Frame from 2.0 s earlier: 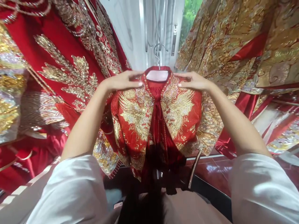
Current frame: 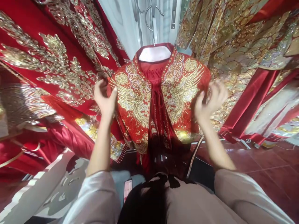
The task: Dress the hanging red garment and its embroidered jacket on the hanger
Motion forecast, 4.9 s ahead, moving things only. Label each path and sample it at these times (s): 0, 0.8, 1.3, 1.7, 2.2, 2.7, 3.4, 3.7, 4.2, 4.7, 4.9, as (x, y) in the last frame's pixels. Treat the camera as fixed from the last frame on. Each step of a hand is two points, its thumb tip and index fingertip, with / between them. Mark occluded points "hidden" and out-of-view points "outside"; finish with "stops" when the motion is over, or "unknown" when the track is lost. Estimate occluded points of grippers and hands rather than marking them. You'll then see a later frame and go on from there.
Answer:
left hand: (117, 88)/(106, 80) (159, 136)/(162, 135) (149, 140)/(150, 145) (143, 143)/(142, 144) (153, 147)/(151, 148) (160, 148)/(157, 146) (162, 146)/(159, 144) (161, 147)/(156, 144) (160, 148)/(158, 148) stops
right hand: (198, 95)/(203, 85) (171, 129)/(171, 116) (166, 148)/(170, 139) (173, 143)/(174, 141) (167, 145)/(170, 147) (161, 149)/(165, 146) (163, 148)/(166, 145) (162, 148)/(165, 145) (164, 150)/(164, 153) (157, 149)/(160, 153) (158, 149)/(161, 154)

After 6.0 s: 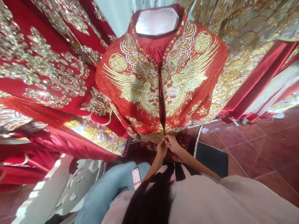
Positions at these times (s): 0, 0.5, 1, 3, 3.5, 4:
left hand: (166, 137)/(165, 142) (167, 138)/(165, 141) (164, 135)/(163, 139) (165, 134)/(163, 137) (167, 133)/(167, 140) (151, 128)/(151, 128)
right hand: (164, 137)/(165, 139) (163, 137)/(163, 140) (162, 134)/(162, 136) (164, 80)/(158, 76) (159, 83)/(157, 72) (221, 47)/(222, 33)

